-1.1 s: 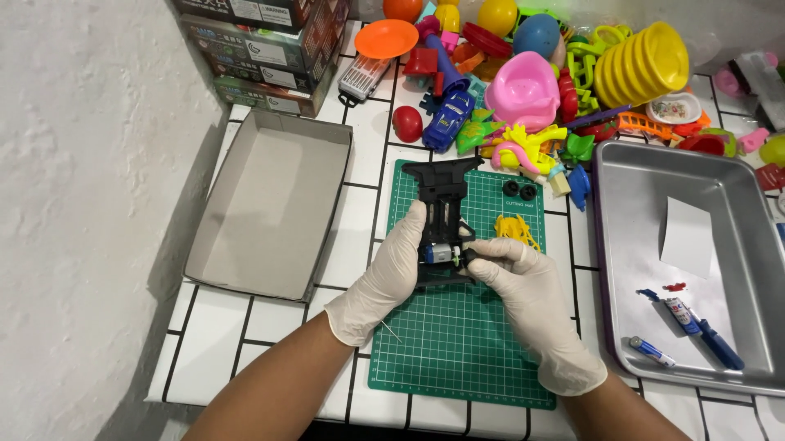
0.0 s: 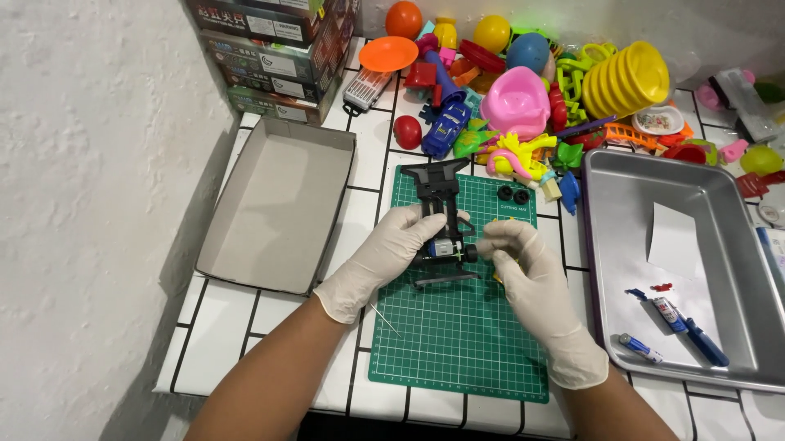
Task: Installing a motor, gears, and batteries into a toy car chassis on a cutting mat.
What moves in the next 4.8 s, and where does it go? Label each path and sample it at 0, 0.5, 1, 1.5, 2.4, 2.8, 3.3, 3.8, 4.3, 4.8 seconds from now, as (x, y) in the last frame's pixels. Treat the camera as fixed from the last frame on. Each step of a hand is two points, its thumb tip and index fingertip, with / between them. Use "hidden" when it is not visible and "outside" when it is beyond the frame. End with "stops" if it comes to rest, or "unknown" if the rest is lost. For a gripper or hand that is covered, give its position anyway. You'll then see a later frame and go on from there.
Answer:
black toy car chassis with motor: (440, 224) (440, 223) (441, 223) (443, 228) (462, 274) (461, 278) (466, 276) (456, 239) (455, 249) (458, 256)
left hand: (461, 211)/(468, 218) (453, 214)/(468, 214) (454, 215)/(468, 213) (457, 216)/(471, 218) (479, 278)/(482, 281) (478, 286)/(483, 288) (484, 280)/(487, 272) (459, 241)/(445, 221) (456, 247)/(441, 233) (452, 252)/(444, 236)
right hand: (497, 252)/(484, 232) (493, 254)/(481, 234) (490, 250)/(484, 233) (494, 258)/(474, 255) (477, 259)/(482, 209) (474, 259)/(473, 215) (487, 256)/(483, 216) (539, 237)/(535, 197) (542, 233)/(540, 202) (537, 232)/(534, 206)

